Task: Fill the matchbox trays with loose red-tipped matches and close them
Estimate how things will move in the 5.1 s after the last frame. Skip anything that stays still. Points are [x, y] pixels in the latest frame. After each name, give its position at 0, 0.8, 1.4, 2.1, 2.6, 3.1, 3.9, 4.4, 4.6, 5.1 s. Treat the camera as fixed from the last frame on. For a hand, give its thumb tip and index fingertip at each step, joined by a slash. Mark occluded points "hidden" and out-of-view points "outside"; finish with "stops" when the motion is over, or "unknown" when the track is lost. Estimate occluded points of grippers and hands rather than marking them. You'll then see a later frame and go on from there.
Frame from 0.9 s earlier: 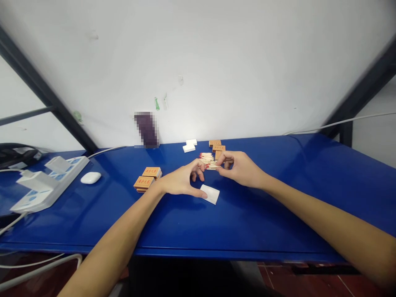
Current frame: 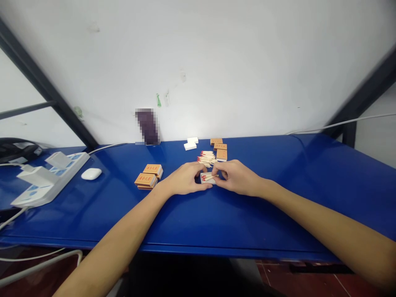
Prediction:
bunch of red-tipped matches: [209, 177] [209, 176] [209, 177] [208, 179] [207, 180] [206, 180] [207, 180] [208, 183] [206, 185] [206, 185]
left hand: [213, 186]/[203, 180] [203, 176]/[208, 177] [204, 174]/[208, 177] [211, 188]/[209, 179] [207, 187]/[209, 181] [206, 187]/[209, 180] [205, 186]/[211, 179] [201, 174]/[207, 172] [191, 161]/[197, 162] [195, 168]/[201, 157]
right hand: [215, 178]/[216, 179] [214, 177]/[214, 179] [213, 177]/[216, 181] [211, 178]/[212, 184] [210, 180]/[208, 186] [210, 183]/[208, 190] [210, 180]/[211, 187] [216, 169]/[222, 180] [219, 161]/[224, 171] [210, 175]/[213, 183]

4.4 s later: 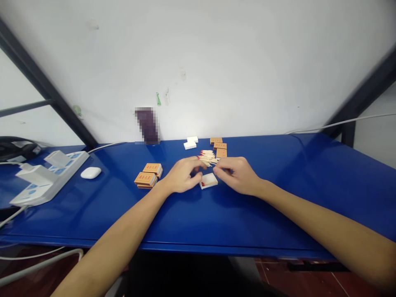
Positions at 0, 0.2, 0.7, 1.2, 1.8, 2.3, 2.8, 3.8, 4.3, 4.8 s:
left hand: [201, 173]/[206, 171] [191, 160]/[196, 161] [195, 167]/[201, 156] [195, 167]/[202, 161] [195, 167]/[204, 165] [196, 167]/[201, 162] [196, 167]/[199, 160] [196, 167]/[199, 163] stops
right hand: [215, 168]/[222, 179] [218, 160]/[223, 170] [210, 174]/[212, 182] [214, 170]/[204, 165] [213, 170]/[204, 165] [213, 170]/[205, 165] [213, 171]/[206, 166] stops

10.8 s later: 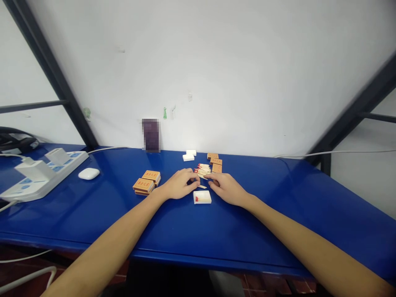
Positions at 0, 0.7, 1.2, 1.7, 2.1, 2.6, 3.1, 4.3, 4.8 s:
left hand: [199, 182]/[198, 186] [190, 175]/[195, 173] [200, 186]/[197, 186] [200, 188]/[198, 186] [199, 182]/[198, 182] [193, 178]/[195, 179] stops
right hand: [210, 182]/[202, 178] [210, 183]/[204, 182] [210, 182]/[206, 182] [210, 182]/[209, 185] [210, 182]/[209, 186] [210, 182]/[204, 181] [209, 182]/[206, 185] stops

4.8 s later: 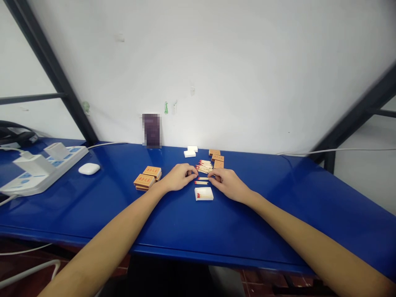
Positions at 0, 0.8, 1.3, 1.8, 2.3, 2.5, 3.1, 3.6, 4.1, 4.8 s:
left hand: [196, 175]/[198, 178] [192, 173]/[199, 170] [192, 172]/[197, 168] [192, 173]/[197, 171] [191, 173]/[197, 173] [191, 173]/[198, 173] [191, 173]/[198, 172] [192, 173]/[198, 173] [191, 173]/[199, 175] [186, 170]/[184, 167]
right hand: [210, 178]/[208, 181] [211, 176]/[206, 176] stops

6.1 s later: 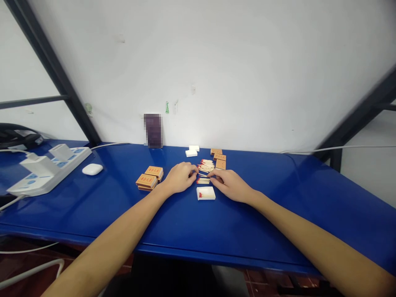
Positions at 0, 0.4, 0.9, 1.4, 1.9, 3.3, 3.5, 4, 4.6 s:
left hand: [195, 174]/[197, 176] [196, 174]/[198, 176] [197, 174]/[197, 177] [200, 174]/[197, 179] [203, 182]/[203, 177] stops

